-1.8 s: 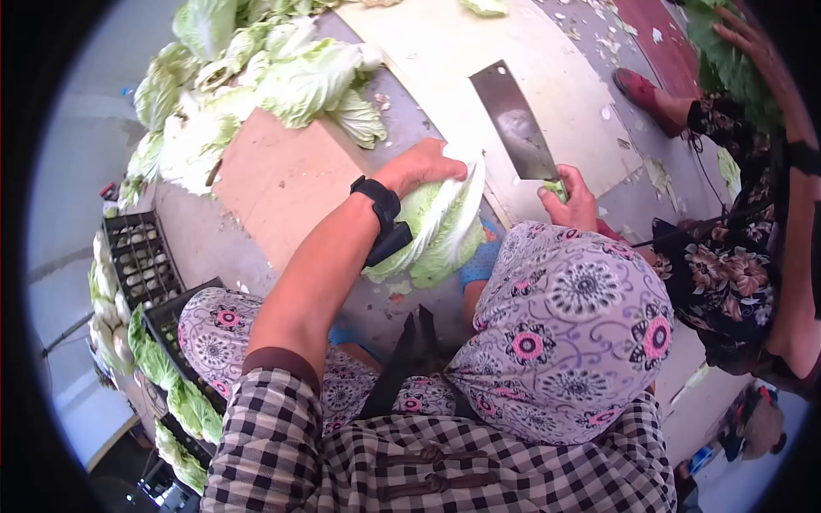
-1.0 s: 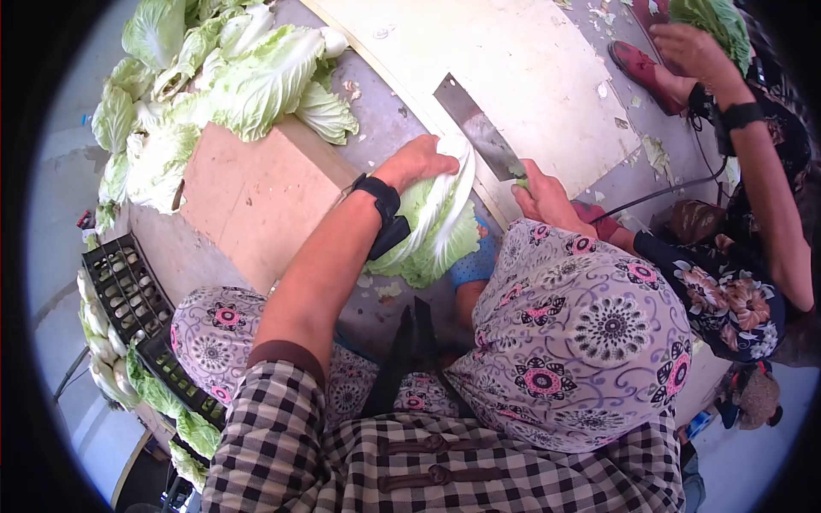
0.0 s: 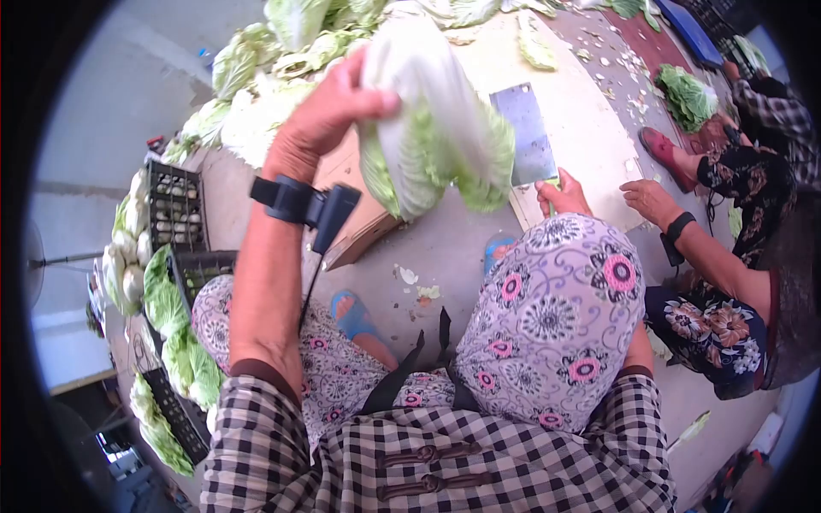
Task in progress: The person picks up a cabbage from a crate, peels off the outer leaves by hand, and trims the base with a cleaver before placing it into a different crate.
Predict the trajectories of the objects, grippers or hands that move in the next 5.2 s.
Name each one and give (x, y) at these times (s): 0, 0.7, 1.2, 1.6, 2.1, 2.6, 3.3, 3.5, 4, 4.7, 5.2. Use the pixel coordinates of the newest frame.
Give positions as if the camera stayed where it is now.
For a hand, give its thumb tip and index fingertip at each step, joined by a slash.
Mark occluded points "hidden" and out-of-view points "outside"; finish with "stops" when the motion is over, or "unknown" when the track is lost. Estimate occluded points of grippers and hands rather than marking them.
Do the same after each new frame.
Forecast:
cleaver with green handle: (527, 136) (406, 165) (388, 165) stops
napa cabbage with pale green leaves: (427, 115) (132, 228) hidden (516, 97) (702, 136) stops
napa cabbage with loose green leaves: (164, 292) (164, 292) (164, 292) (164, 292) (164, 292) (164, 292) (178, 297) (182, 288) (179, 290) (134, 306) (169, 223)
left hand: (399, 97)/(402, 50) (147, 152)/(156, 112) (235, 49)/(249, 9) (271, 67)/(294, 46) (188, 114)/(209, 87) (123, 352)/(124, 339) (145, 321)/(154, 321) (150, 314)/(163, 314) (150, 320)/(162, 316) (111, 313)/(105, 309) (124, 262)/(91, 206)
right hand: (538, 185)/(537, 178) (432, 182)/(433, 155) (366, 108)/(376, 20) (550, 95)/(545, 89) (562, 138)/(559, 136) (489, 111)/(488, 103) (497, 120)/(506, 115) (510, 129)/(518, 123) (517, 134)/(524, 128) (519, 129)/(522, 121) (553, 127)/(548, 106)

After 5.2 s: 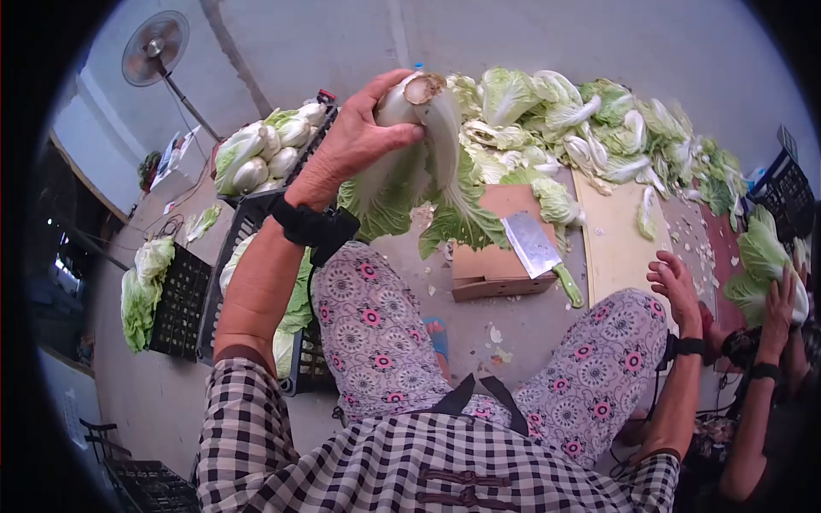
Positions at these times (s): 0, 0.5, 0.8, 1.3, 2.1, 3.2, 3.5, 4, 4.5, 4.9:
cleaver with green handle: (534, 246) (536, 251) (545, 257) (587, 276) (615, 285) (619, 308) (618, 307) (612, 298) (609, 315) (616, 294)
napa cabbage with loose green leaves: (413, 154) (486, 228) (492, 252) (500, 269) (491, 259) (551, 315) (553, 316) (554, 317) (559, 311) (584, 200)
left hand: (426, 133)/(414, 75) (513, 223)/(521, 190) (523, 242)/(530, 218) (531, 269)/(536, 226) (510, 253)/(511, 210) (581, 315)/(579, 301) (586, 317)/(581, 301) (587, 316)/(581, 301) (583, 313)/(588, 290) (595, 185)/(593, 151)
right hand: (661, 266)/(658, 255) (566, 295)/(568, 285) (565, 282)/(562, 284) (601, 327)/(601, 320) (603, 338)/(605, 333) (611, 358)/(617, 353) (611, 357)/(616, 353) (608, 347)/(615, 344) (597, 359)/(600, 357) (608, 323)/(611, 319)

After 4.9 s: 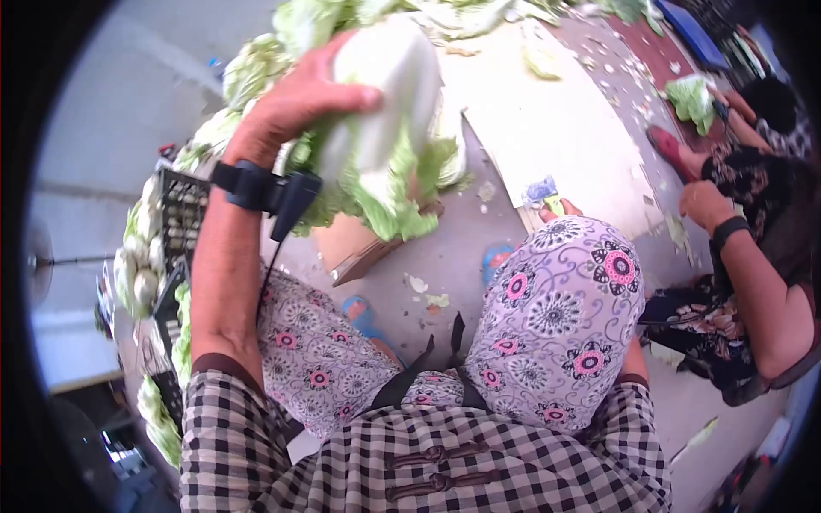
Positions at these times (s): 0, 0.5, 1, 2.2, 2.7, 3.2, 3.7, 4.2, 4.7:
cleaver with green handle: (532, 173) (382, 168) (378, 181) stops
napa cabbage with loose green leaves: (380, 126) (214, 181) (234, 145) hidden (451, 185) hidden hidden hidden hidden
napa cabbage with brown wilted patch: hidden hidden hidden (189, 385) (203, 330) (191, 323) (196, 256) (175, 95) (237, 120)
left hand: (378, 98)/(377, 40) (230, 178)/(184, 117) (292, 155)/(245, 29) (150, 387)/(146, 374) (186, 371)/(200, 370) (159, 364)/(163, 360) (110, 342)/(116, 320) (106, 191)/(119, 179) (188, 375)/(187, 369)
right hand: (539, 210)/(543, 200) (438, 193)/(438, 161) (335, 136)/(334, 54) (469, 120)/(469, 100) (407, 79)/(418, 38) (285, 161)/(296, 114) (300, 151)/(304, 110) (352, 127)/(351, 90) (324, 144)/(316, 111)

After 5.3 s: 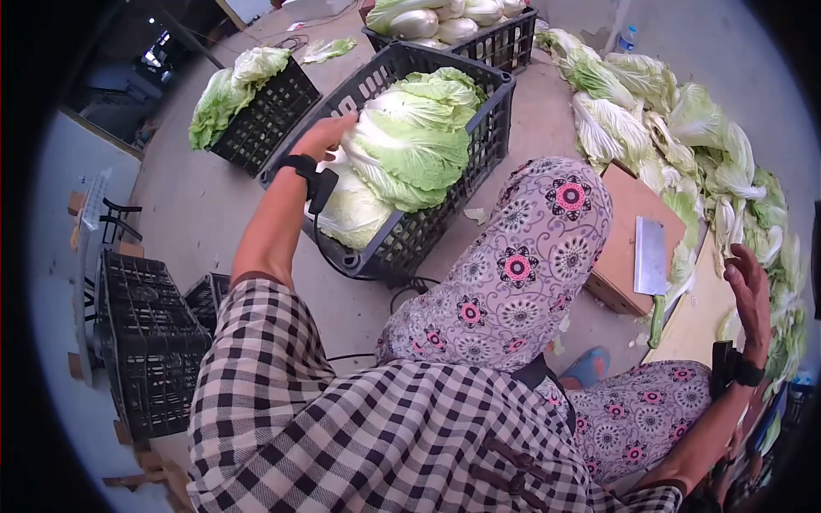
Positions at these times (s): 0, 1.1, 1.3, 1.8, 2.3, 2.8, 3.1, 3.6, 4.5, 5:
cleaver with green handle: (650, 259) (650, 259) (650, 259) (661, 265) (719, 289) (681, 290) (681, 289) (677, 270) (654, 287) (654, 287)
napa cabbage with broad green leaves: (404, 151) (501, 62) (617, 102) (612, 263) (599, 285) (602, 297) (601, 298) (601, 300) (636, 278) (659, 313)
left hand: (357, 115)/(352, 136) outside (640, 41)/outside (645, 278)/(653, 240) (642, 293)/(639, 259) (648, 297)/(639, 267) (647, 296)/(639, 267) (647, 294)/(640, 268) (675, 289)/(672, 243) (715, 329)/(720, 287)
right hand: (732, 267)/(736, 248) (754, 300)/(760, 278) (733, 325)/(739, 309) (657, 313)/(660, 305) (693, 336)/(700, 329) (666, 342)/(676, 331) (669, 338)/(677, 328) (672, 319)/(678, 310) (682, 297)/(689, 275) (735, 318)/(744, 294)

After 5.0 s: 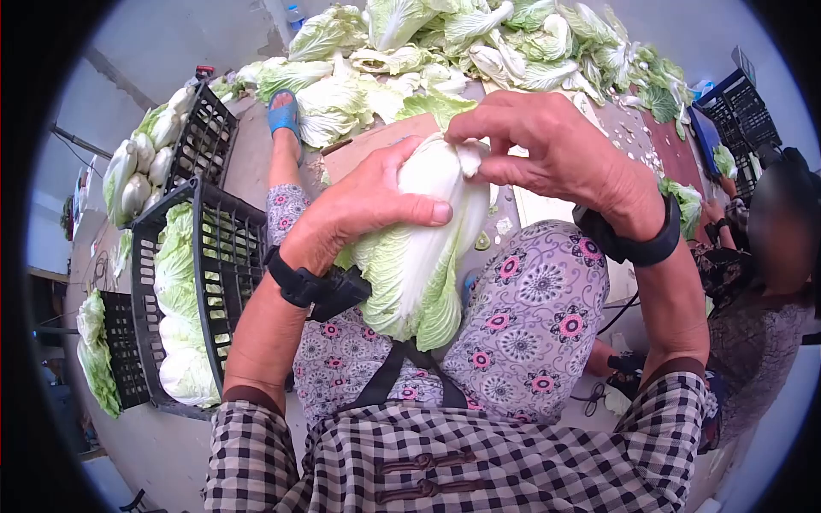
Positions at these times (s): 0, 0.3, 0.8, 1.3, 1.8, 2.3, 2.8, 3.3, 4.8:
napa cabbage with broad green leaves: (421, 241) (393, 272) (342, 313) (347, 259) (314, 278) (506, 173) (584, 154) (575, 187) hidden
left hand: (454, 216)/(455, 151) (391, 276)/(416, 163) (319, 316)/(365, 195) (379, 255)/(362, 169) (306, 222)/(311, 133) (459, 156)/(440, 100) (411, 136)/(426, 133) (344, 171)/(352, 172) (169, 372)/(163, 378)
right hand: (480, 171)/(461, 135) (451, 149)/(434, 134) (366, 272)/(352, 204) (425, 179)/(417, 164) (475, 211)/(481, 149) (555, 124)/(510, 111) (627, 136)/(601, 124) (603, 171)/(594, 174) (239, 308)/(250, 251)

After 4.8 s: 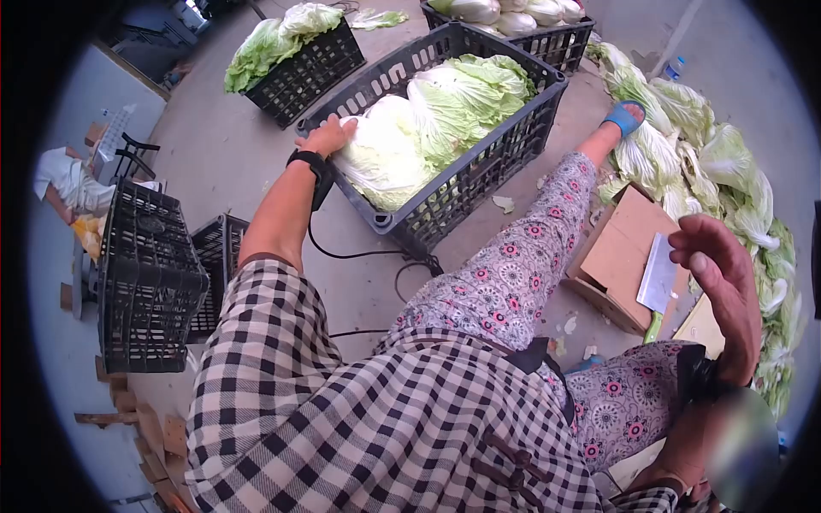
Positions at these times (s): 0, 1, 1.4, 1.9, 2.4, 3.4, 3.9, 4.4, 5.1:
large whitish napa cabbage: (382, 160) (388, 152) (378, 112) (706, 160) (720, 241) (684, 234) (682, 228) (725, 236) (768, 274)
left hand: (355, 125)/(335, 121) (358, 102)/(366, 117) (362, 71)/(337, 50) (695, 205)/(719, 83) (729, 268)/(704, 172) (700, 199)/(702, 205) (684, 196)/(685, 195) (738, 232)/(716, 163) (778, 247)/(760, 197)
right hand: (698, 256)/(686, 224) (694, 234)/(681, 213) (700, 227)/(684, 206) (695, 274)/(755, 184) (777, 254)/(760, 218) (754, 237)/(736, 225) (751, 242)/(738, 228) (756, 254)/(747, 220) (788, 296)/(790, 258)

